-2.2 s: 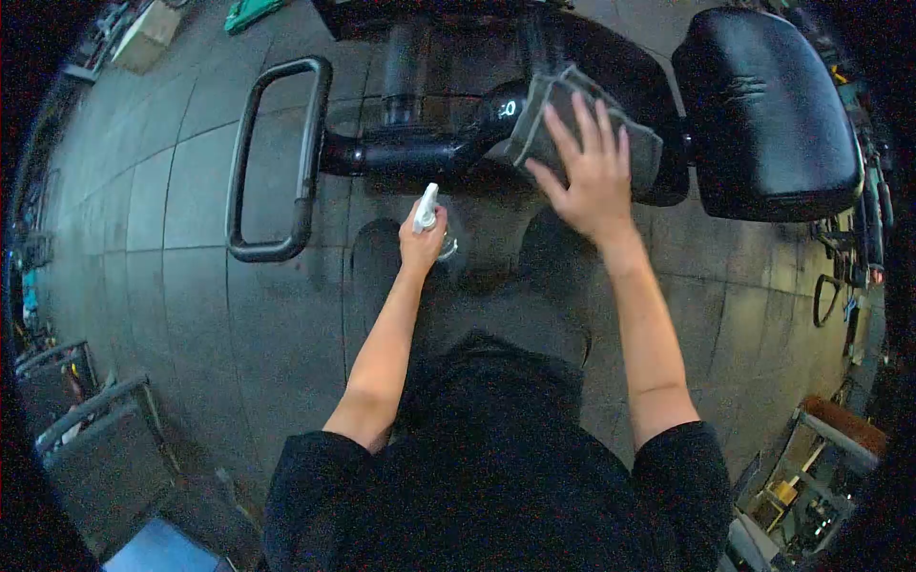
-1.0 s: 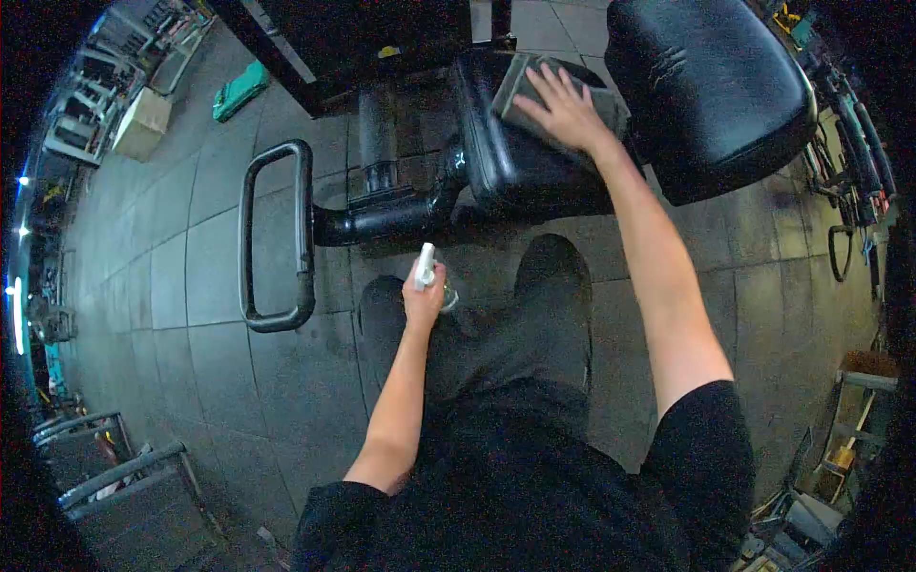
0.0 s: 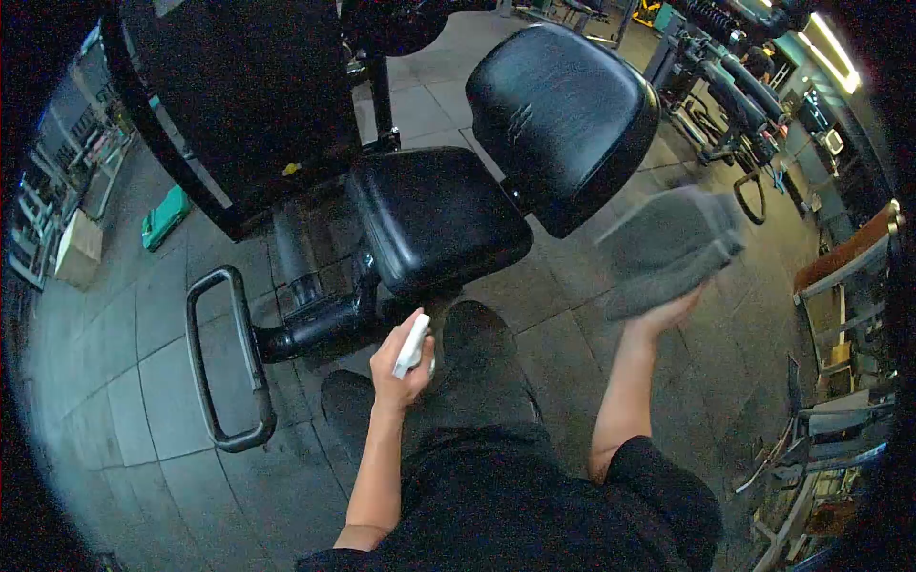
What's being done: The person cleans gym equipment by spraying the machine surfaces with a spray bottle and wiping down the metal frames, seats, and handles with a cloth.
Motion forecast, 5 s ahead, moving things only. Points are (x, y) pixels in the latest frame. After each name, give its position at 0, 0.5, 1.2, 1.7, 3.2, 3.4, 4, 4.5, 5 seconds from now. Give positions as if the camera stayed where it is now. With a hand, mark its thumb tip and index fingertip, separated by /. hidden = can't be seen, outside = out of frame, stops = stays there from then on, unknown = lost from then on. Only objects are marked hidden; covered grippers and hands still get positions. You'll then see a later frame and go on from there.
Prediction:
clear spray bottle with white trigger: (417, 355) (441, 294) (451, 299) (450, 300) (441, 315) (446, 313) (444, 310) (447, 310) (450, 305)
folded gray cleaning cloth: (670, 250) (570, 54) (586, 159) (505, 76) (624, 103) (607, 183) (614, 93) (524, 45) (494, 123)
left hand: (428, 338)/(418, 314) (458, 274)/(446, 249) (465, 290)/(450, 262) (462, 288)/(449, 267) (450, 298)/(441, 276) (453, 296)/(444, 272) (457, 301)/(449, 277) (459, 298)/(448, 275) (467, 294)/(456, 283)
right hand: (692, 256)/(683, 230) (542, 39)/(551, 16) (557, 194)/(554, 136) (478, 92)/(478, 50) (625, 84)/(647, 77) (603, 178)/(629, 173) (602, 76)/(635, 60) (492, 54)/(513, 33) (451, 150)/(458, 138)

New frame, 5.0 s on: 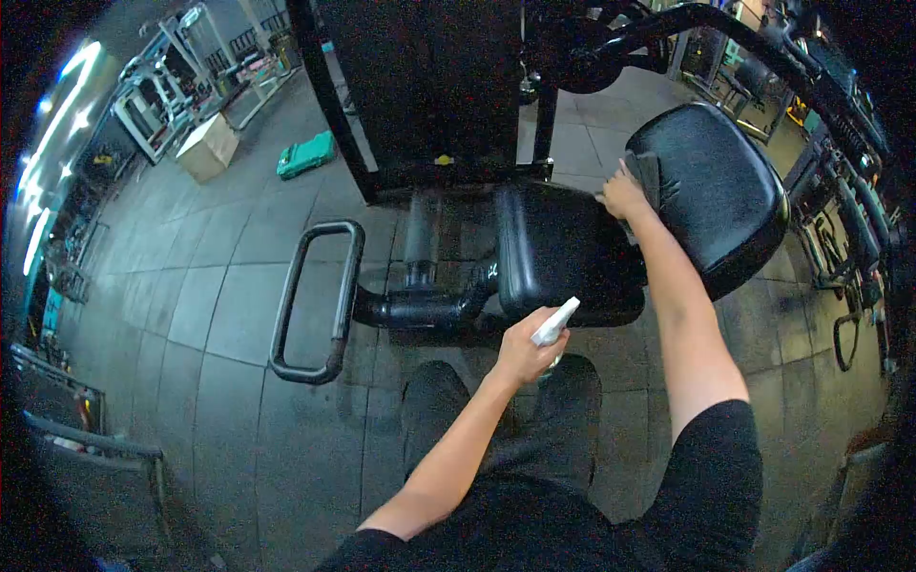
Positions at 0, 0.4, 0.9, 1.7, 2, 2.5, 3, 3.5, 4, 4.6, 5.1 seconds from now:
clear spray bottle with white trigger: (550, 337) (494, 375) (441, 387) (363, 318) (369, 296) (397, 326) (395, 355) (369, 342) (274, 358) (299, 340) (304, 337)
folded gray cleaning cloth: (641, 186) (587, 293) (561, 211) (578, 274) (599, 255) (635, 251) (646, 247) (470, 306) (394, 309) (428, 307) (437, 302)
left hand: (568, 334)/(563, 321) (515, 370)/(509, 351) (456, 375)/(444, 352) (367, 293)/(358, 282) (382, 276)/(377, 268) (408, 309)/(406, 301) (404, 337)/(399, 329) (379, 344)/(381, 326) (271, 344)/(267, 336) (296, 334)/(296, 331) (300, 332)/(300, 331)
right hand: (596, 198)/(606, 189) (564, 288)/(561, 263) (528, 188)/(530, 173) (562, 268)/(575, 236) (582, 248)/(601, 228) (634, 247)/(629, 233) (653, 263)/(642, 239) (461, 307)/(468, 289) (374, 326)/(379, 295) (415, 332)/(412, 298) (421, 328)/(432, 294)

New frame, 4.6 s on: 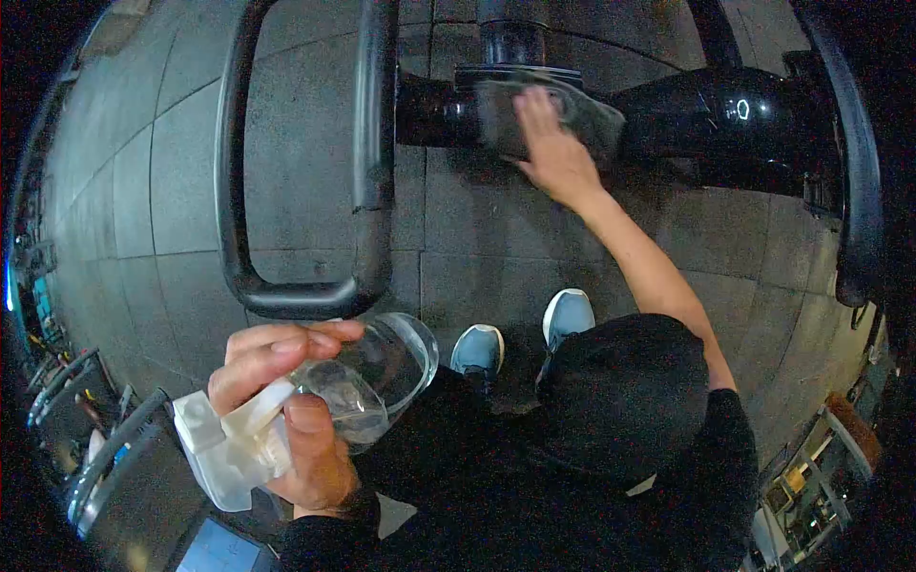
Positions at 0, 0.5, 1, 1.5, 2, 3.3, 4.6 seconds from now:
clear spray bottle with white trigger: (318, 405) (327, 371) (316, 405) (342, 403) (351, 390) (327, 401) (329, 403)
folded gray cleaning cloth: (550, 120) (573, 115) (475, 96) (565, 100) (569, 119) (451, 81) (474, 84)
left hand: (304, 419)/(281, 335) (310, 390)/(291, 316) (305, 427)/(285, 348) (322, 450)/(296, 360) (319, 443)/(296, 357) (297, 420)/(281, 351) (293, 436)/(282, 358)
right hand: (516, 161)/(518, 100) (535, 158)/(566, 98) (440, 142)/(455, 78) (532, 94)/(591, 66) (525, 138)/(584, 102) (394, 123)/(406, 62) (430, 115)/(442, 63)

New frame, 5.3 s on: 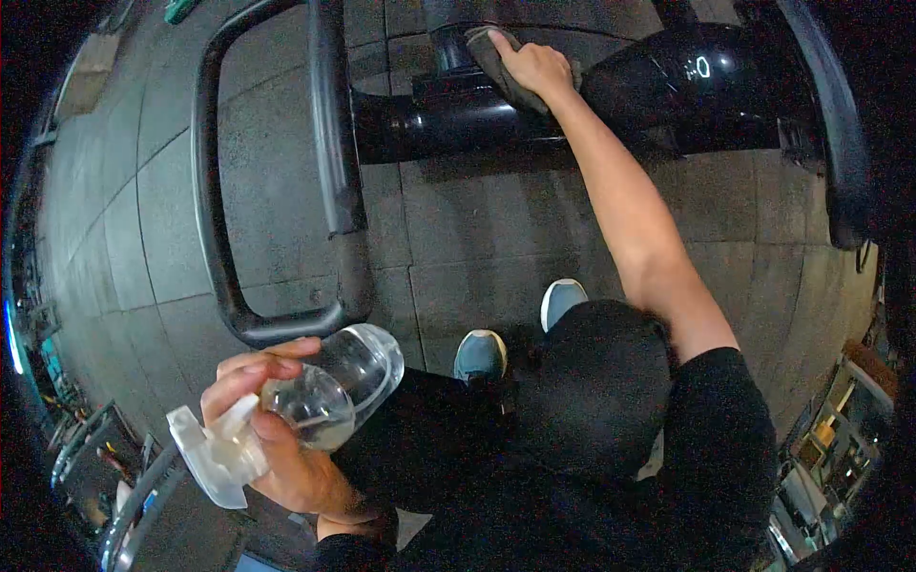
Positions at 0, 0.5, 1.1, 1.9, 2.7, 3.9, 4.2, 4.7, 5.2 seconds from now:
clear spray bottle with white trigger: (298, 406) (281, 396) (280, 400) (275, 409) (291, 380) (316, 424) (341, 421) (308, 421) (343, 414)
folded gray cleaning cloth: (518, 70) (510, 101) (468, 81) (475, 40) (477, 44) (497, 123) (465, 122) (480, 129) (514, 125)
left hand: (254, 427)/(254, 364) (256, 434)/(256, 363) (255, 433)/(255, 373) (265, 430)/(259, 365) (293, 421)/(287, 350) (304, 498)/(288, 402) (318, 492)/(299, 398) (306, 487)/(291, 406) (327, 497)/(303, 408)
right hand: (492, 42)/(528, 54) (479, 129)/(504, 82) (430, 108)/(448, 59) (448, 34)/(492, 42) (443, 54)/(500, 43) (473, 132)/(456, 94) (446, 136)/(426, 102) (448, 136)/(432, 103) (498, 140)/(480, 108)

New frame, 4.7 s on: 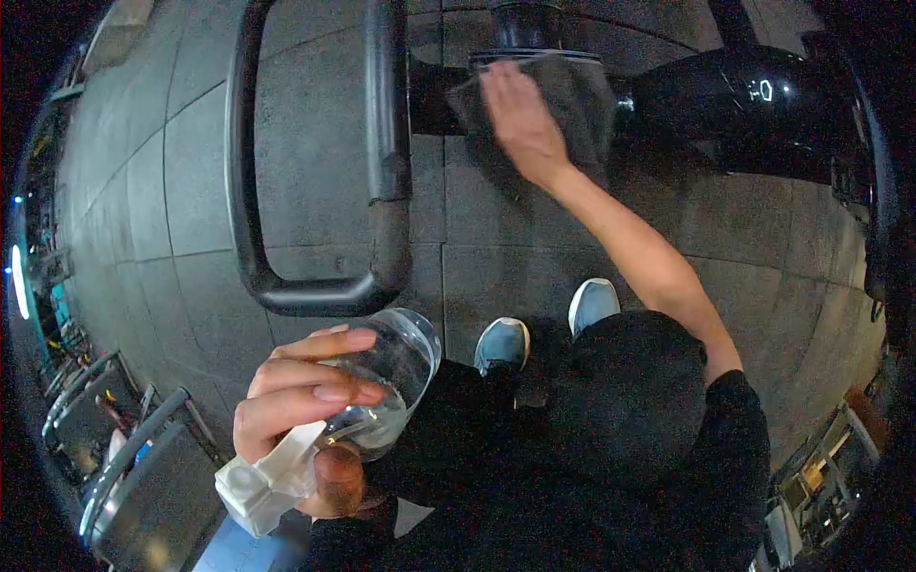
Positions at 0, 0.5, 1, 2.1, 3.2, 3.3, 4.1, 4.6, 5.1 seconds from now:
clear spray bottle with white trigger: (341, 412) (380, 404) (422, 419) (431, 445) (445, 386) (447, 394) (625, 336) (650, 382) (703, 412)
folded gray cleaning cloth: (537, 112) (573, 113) (589, 116) (715, 128) (662, 132) (644, 133) (656, 177) (807, 188) (727, 135)
left hand: (334, 490)/(321, 390) (355, 499)/(333, 393) (370, 512)/(361, 392) (389, 531)/(376, 423) (412, 452)/(390, 343) (417, 463)/(388, 352) (638, 409)/(584, 300) (666, 476)/(610, 370) (742, 420)/(659, 345)
right hand: (502, 115)/(490, 78) (554, 126)/(540, 90) (571, 152)/(551, 96) (715, 102)/(719, 95) (645, 109)/(658, 103) (625, 115)/(635, 108) (685, 170)/(674, 163) (764, 172)/(787, 162) (717, 154)/(718, 138)

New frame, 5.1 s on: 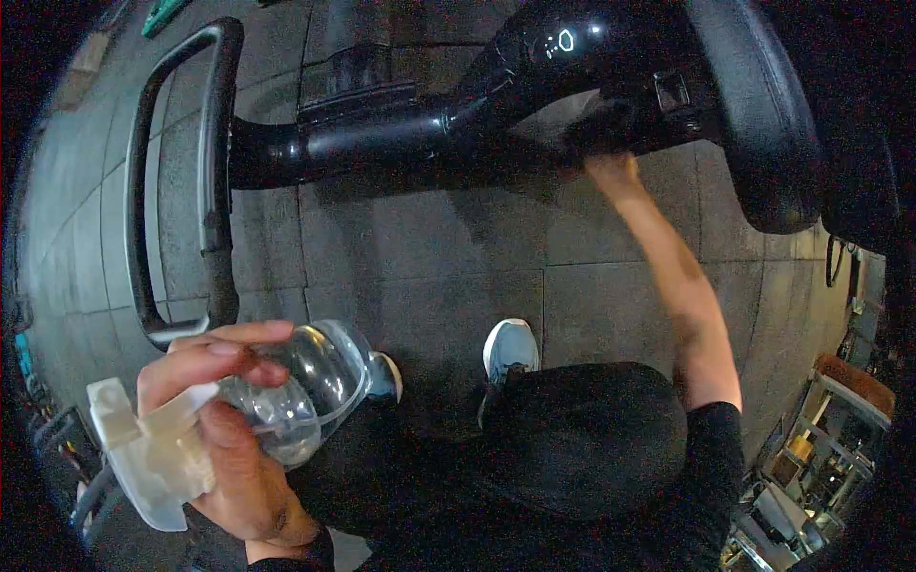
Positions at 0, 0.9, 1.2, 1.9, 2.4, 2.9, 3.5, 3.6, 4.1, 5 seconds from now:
clear spray bottle with white trigger: (250, 415) (194, 476) (217, 437) (178, 482) (169, 493) (158, 355) (281, 83) (293, 78) (275, 36) (237, 29)
folded gray cleaning cloth: (601, 129) (613, 123) (611, 114) (475, 70) (488, 168) (524, 201) outside outside outside outside
left hand: (207, 415)/(213, 342) (136, 507)/(145, 437) (125, 461)/(145, 398) (135, 515)/(140, 454) (153, 534)/(155, 476) (164, 328)/(160, 290) (285, 31)/(280, 37) (300, 29)/(289, 40) outside (244, 19)/(243, 16)
right hand: (591, 152)/(592, 134) (595, 151)/(598, 132) (590, 123)/(600, 106) (515, 103)/(491, 97) (511, 116)/(487, 111) (541, 183)/(540, 177) unknown

